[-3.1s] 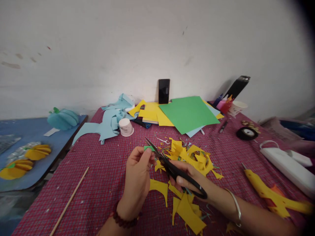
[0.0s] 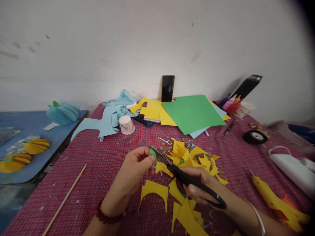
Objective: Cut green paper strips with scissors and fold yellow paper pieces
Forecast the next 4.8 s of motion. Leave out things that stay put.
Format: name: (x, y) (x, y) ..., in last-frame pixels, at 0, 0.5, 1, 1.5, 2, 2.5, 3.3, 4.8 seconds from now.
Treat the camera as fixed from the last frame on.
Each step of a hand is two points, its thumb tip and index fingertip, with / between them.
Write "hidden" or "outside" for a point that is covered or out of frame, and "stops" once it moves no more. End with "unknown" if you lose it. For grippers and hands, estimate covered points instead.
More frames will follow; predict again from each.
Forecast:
black-handled scissors: (179, 174) (181, 176) (183, 176) (183, 176) (183, 176) (186, 161) (190, 117) (186, 133)
small green paper piece: (153, 153) (152, 157) (152, 159) (152, 160) (152, 160) (152, 156) (154, 155) (173, 173)
left hand: (156, 157)/(152, 163) (155, 161)/(150, 165) (154, 163)/(150, 167) (154, 166)/(150, 168) (154, 167)/(150, 169) (155, 159)/(150, 162) (158, 158)/(153, 160) (173, 172)/(173, 175)
right hand: (189, 193)/(170, 176) (190, 194)/(173, 181) (190, 195)/(176, 182) (191, 194)/(178, 185) (191, 197)/(176, 181) (188, 171)/(180, 150) (190, 125)/(189, 119) (174, 171)/(173, 169)

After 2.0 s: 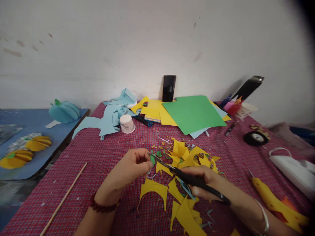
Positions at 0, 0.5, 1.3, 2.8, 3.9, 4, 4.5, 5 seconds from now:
black-handled scissors: (183, 175) (185, 160) (191, 117) (187, 132) stops
small green paper piece: (152, 159) (152, 155) (154, 154) (173, 172) (174, 164) stops
left hand: (154, 166)/(150, 168) (155, 158)/(150, 161) (158, 157)/(153, 159) (173, 171)/(173, 174) (170, 168)/(170, 153) (174, 174)/(178, 164) (170, 166)/(171, 167) (172, 165)/(170, 171)
right hand: (191, 196)/(175, 181) (188, 170)/(180, 150) (190, 125)/(190, 119) (174, 170)/(173, 168) (177, 164)/(178, 166) (177, 165)/(178, 166) (173, 169)/(176, 167) (174, 167)/(177, 168)

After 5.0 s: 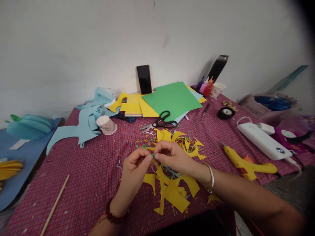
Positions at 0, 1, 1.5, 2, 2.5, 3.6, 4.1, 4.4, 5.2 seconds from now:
black-handled scissors: (161, 123) (158, 124) (158, 124) (171, 146) (150, 168) (150, 164) stops
small green paper piece: (153, 155) (137, 146) (129, 147) (127, 148) stops
left hand: (152, 156)/(151, 162) (137, 146)/(135, 148) (133, 148)/(129, 150) (132, 148)/(129, 148) (126, 147)/(126, 153) (127, 148)/(127, 154) (131, 149)/(127, 153) stops
right hand: (154, 156)/(157, 157) (169, 124)/(161, 119) (169, 124)/(160, 117) (173, 172)/(161, 140) (154, 182)/(145, 165) (154, 177)/(158, 178) (154, 178)/(148, 171) (153, 178)/(148, 169) (153, 176)/(145, 159)

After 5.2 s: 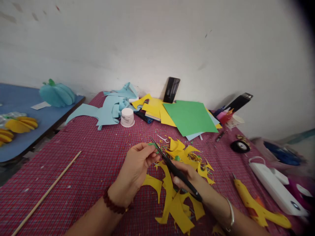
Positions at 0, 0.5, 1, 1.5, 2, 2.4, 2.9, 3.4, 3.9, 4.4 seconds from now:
black-handled scissors: (172, 168) (173, 168) (174, 168) (175, 168) (175, 169) (175, 169) (175, 171) (175, 171) (189, 140) (181, 123)
small green paper piece: (152, 145) (154, 145) (155, 145) (156, 145) (155, 146) (154, 147) (153, 149) (152, 150) (153, 144) (159, 147)
left hand: (159, 146)/(152, 150) (159, 146)/(153, 149) (158, 144)/(154, 148) (158, 144)/(154, 148) (157, 145)/(153, 150) (157, 146)/(151, 151) (156, 148)/(150, 153) (154, 150)/(149, 154) (151, 144)/(151, 149) (155, 146)/(161, 145)
right hand: (172, 181)/(162, 161) (171, 180)/(162, 162) (172, 180)/(163, 164) (173, 182)/(163, 164) (173, 182)/(163, 166) (173, 183)/(163, 167) (174, 184)/(163, 169) (173, 184)/(163, 169) (188, 148)/(185, 130) (177, 131)/(172, 132)

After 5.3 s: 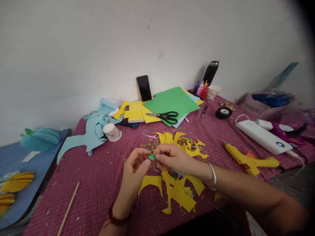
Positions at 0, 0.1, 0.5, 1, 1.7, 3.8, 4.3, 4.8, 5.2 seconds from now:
small green paper piece: (152, 157) (152, 157) (152, 162) (154, 157) (156, 158) (123, 144) (121, 144) (131, 143) (120, 143)
left hand: (151, 159)/(150, 155) (150, 157)/(150, 160) (150, 158)/(148, 163) (155, 158)/(153, 160) (152, 155)/(154, 163) (128, 146)/(126, 149) (123, 144)/(123, 149) (132, 146)/(130, 150) (122, 145)/(120, 147)

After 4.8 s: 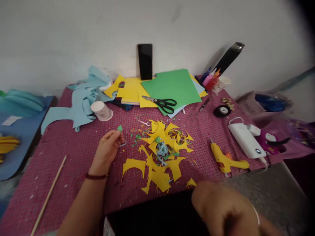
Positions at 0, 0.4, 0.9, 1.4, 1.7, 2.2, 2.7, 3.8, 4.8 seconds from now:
small green paper piece: (120, 128) (108, 126) (105, 126) (104, 127) (105, 126) (105, 127) (105, 126) (120, 131) (164, 126)
pile of yellow paper scraps: (161, 153) (161, 153) (161, 153) (157, 152) (147, 151) (150, 154) (148, 154) (149, 152) (149, 152)
left hand: (120, 132)/(119, 135) (110, 129)/(108, 130) (108, 130)/(106, 134) (107, 130)/(105, 134) (108, 130)/(106, 132) (107, 130)/(105, 133) (106, 130)/(106, 132) (121, 135)/(120, 139) (152, 119)/(145, 129)
right hand: (212, 217)/(202, 214) (199, 183)/(187, 166) (184, 162)/(179, 161) (167, 145)/(166, 133) (144, 160)/(140, 147) (181, 151)/(175, 142) (168, 184)/(161, 184) (158, 139)/(153, 133) (165, 122)/(166, 126)

